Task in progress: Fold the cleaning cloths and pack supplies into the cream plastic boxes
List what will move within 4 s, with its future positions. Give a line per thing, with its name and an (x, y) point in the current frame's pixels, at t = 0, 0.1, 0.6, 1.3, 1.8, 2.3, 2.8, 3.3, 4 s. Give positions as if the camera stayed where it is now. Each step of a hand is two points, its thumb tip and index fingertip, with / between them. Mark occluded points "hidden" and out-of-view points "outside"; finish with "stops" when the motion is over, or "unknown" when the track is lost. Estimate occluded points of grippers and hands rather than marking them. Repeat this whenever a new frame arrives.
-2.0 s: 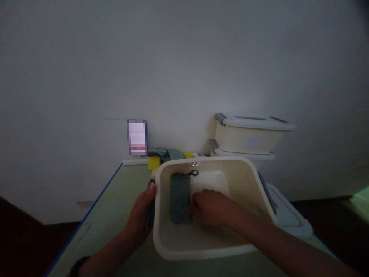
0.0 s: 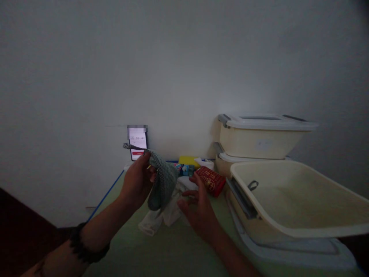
grey-green cleaning cloth: (163, 182) (161, 190) (178, 189) (175, 203) (179, 199) (178, 199) (177, 198) (179, 201) (167, 213)
left hand: (151, 152)/(152, 161) (156, 166)/(156, 173) (161, 199)/(163, 195) (148, 176)/(156, 179) (154, 179)/(158, 177) (158, 187)/(157, 172) (154, 178)/(150, 167) (161, 193)/(167, 184) (152, 189)/(150, 181)
right hand: (179, 202)/(192, 175) (172, 212)/(187, 178) (187, 192)/(182, 190) (204, 181)/(187, 182) (197, 203)/(194, 186) unknown

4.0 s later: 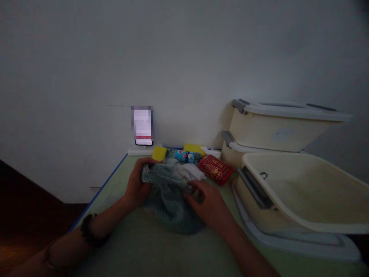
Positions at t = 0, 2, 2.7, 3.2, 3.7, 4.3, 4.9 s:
grey-green cleaning cloth: (172, 197) (180, 187) (202, 208) (199, 215) (162, 207) (179, 201) (181, 190)
left hand: (157, 173)/(156, 165) (156, 162)/(159, 163) (155, 167)/(151, 161) (175, 196)/(176, 189) (157, 162)/(153, 163) (167, 175)/(175, 172) (160, 180)/(171, 164)
right hand: (189, 194)/(186, 182) (204, 176)/(201, 174) (223, 180)/(217, 171) (216, 172)/(196, 173) unknown

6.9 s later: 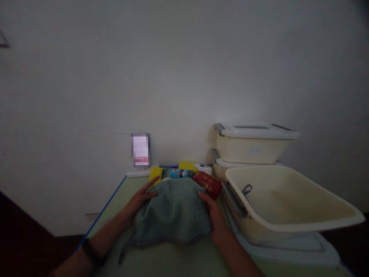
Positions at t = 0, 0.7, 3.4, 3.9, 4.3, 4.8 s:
grey-green cleaning cloth: (174, 212) (174, 207) (173, 200) (175, 200) (172, 199) (183, 195)
left hand: (160, 192)/(156, 178) (155, 194)/(149, 171) (143, 180)/(150, 182) (146, 178)/(156, 183) (154, 185)/(156, 185) (166, 204)/(165, 195)
right hand: (199, 193)/(193, 186) (199, 191)/(197, 187) (205, 190)/(203, 182) (210, 190)/(207, 184) (202, 192)/(202, 181) (178, 211)/(177, 200)

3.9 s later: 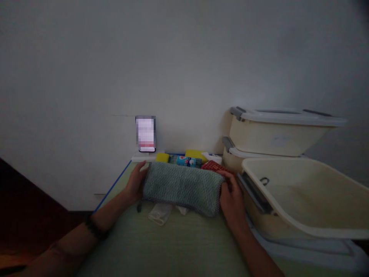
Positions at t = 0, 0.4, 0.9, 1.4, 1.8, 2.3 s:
grey-green cleaning cloth: (182, 189) (179, 187) (192, 184) stops
left hand: (151, 164)/(162, 170) (159, 171)/(161, 171) (173, 192)/(172, 183) (180, 216)/(180, 195) (177, 189)/(177, 191) (180, 198)/(181, 195)
right hand: (222, 181)/(218, 174) (212, 182)/(213, 171) (186, 200)/(185, 188) (185, 198)/(182, 195) (192, 192)/(189, 193) (188, 196)/(187, 199)

